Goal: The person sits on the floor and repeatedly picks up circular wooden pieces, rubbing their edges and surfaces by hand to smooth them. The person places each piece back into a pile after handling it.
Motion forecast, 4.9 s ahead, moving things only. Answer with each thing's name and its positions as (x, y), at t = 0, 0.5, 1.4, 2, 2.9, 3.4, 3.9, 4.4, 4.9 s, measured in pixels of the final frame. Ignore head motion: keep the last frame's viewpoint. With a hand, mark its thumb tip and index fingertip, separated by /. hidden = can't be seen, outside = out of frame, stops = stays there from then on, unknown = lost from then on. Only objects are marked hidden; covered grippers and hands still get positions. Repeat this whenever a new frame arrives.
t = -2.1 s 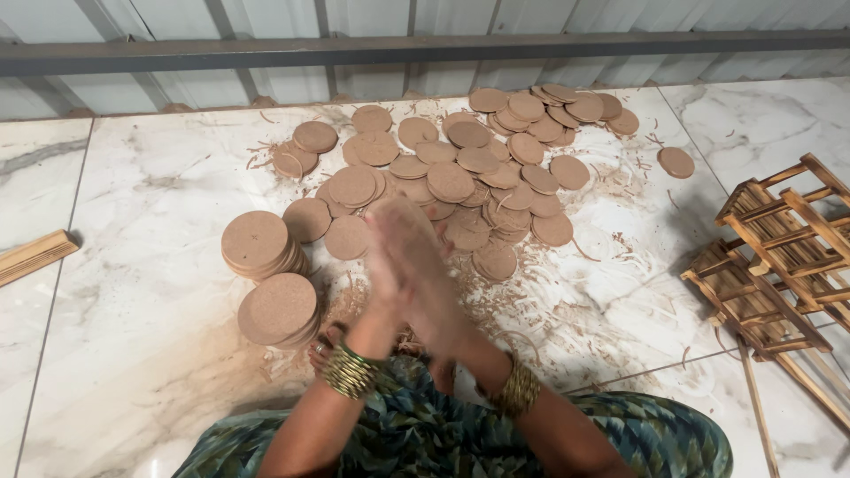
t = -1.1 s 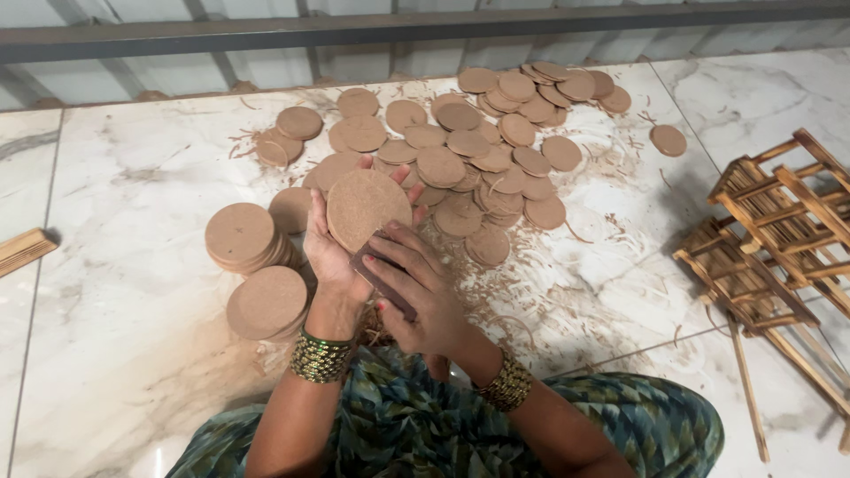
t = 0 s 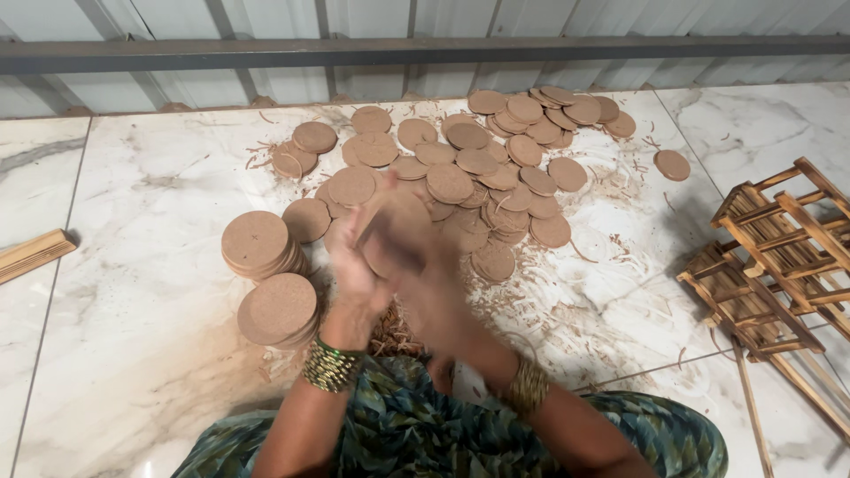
round brown wooden disc: (394, 231) (386, 232) (333, 213) (419, 237) (403, 246) (388, 230) (413, 257) (415, 249) (400, 228)
dark sandpaper piece: (392, 243) (427, 218) (411, 266) (431, 182) (412, 238) (402, 265) (425, 220) (436, 210) (438, 231)
left hand: (353, 208)/(389, 180) (338, 203)/(376, 167) (275, 206)/(313, 161) (403, 225)/(406, 190) (375, 223)/(414, 209) (353, 202)/(400, 181) (383, 222)/(415, 215) (374, 217)/(405, 207) (388, 214)/(400, 205)
right hand: (401, 259)/(390, 228) (414, 258)/(406, 231) (423, 302)/(403, 274) (456, 207)/(420, 175) (419, 270)/(405, 214) (399, 272)/(386, 235) (414, 229)/(409, 206) (442, 239)/(445, 203) (433, 255)/(451, 202)

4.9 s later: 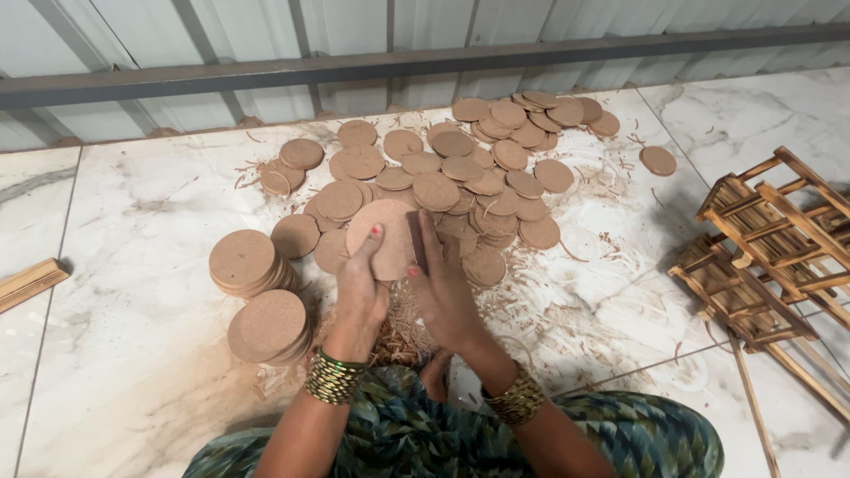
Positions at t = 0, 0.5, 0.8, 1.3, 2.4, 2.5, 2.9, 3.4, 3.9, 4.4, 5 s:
round brown wooden disc: (384, 239) (420, 253) (428, 253) (419, 246) (405, 263) (391, 258) (388, 257) (392, 259) (406, 234) (430, 248) (300, 318)
dark sandpaper piece: (418, 240) (443, 211) (480, 206) (469, 226) hidden hidden hidden (432, 217) (446, 206) (461, 195) (351, 307)
left hand: (371, 226)/(383, 216) (434, 266)/(434, 248) (433, 258)/(433, 242) (423, 251)/(418, 227) (376, 233)/(424, 220) (360, 230)/(412, 206) (351, 237)/(395, 203) (345, 238)/(386, 205) (411, 243)/(411, 227) (431, 255)/(424, 230) (54, 333)/outside
right hand: (414, 264)/(431, 211) (446, 243)/(443, 207) (504, 201)/(476, 176) (470, 225)/(476, 189) (402, 239)/(407, 182) (406, 239)/(412, 216) (397, 244)/(418, 184) (438, 230)/(441, 193) (485, 219)/(500, 176) (476, 201)/(462, 176) (331, 306)/(331, 314)

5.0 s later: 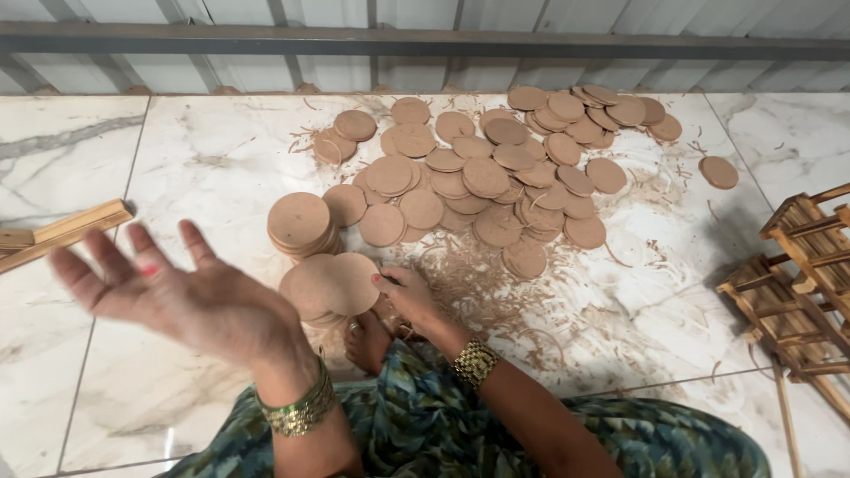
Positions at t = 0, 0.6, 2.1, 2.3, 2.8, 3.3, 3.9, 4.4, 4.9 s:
round brown wooden disc: (349, 283) (323, 284) stops
dark sandpaper piece: (392, 280) (521, 243) (486, 255) (526, 209) (505, 191) (501, 207) (525, 210) (485, 225) (506, 212)
round brown wooden disc: (525, 258) hidden (460, 237) (457, 240) (482, 244) (490, 249) (480, 243) (482, 257) (484, 253)
left hand: (157, 260)/(66, 262) (262, 215)/(215, 186) (476, 249)/(475, 246) (460, 251)/(461, 240) (480, 264)/(481, 244) (485, 269)/(489, 244) (473, 263)/(486, 230) (485, 265)/(481, 250) (483, 260)/(485, 249)
right hand: (373, 277)/(371, 285) (503, 235)/(511, 230) (467, 272)/(475, 241) (500, 214)/(506, 189) (513, 173)/(474, 175) (532, 169)/(479, 193) (571, 184)/(501, 195) (508, 188)/(456, 212) (537, 189)/(470, 201)

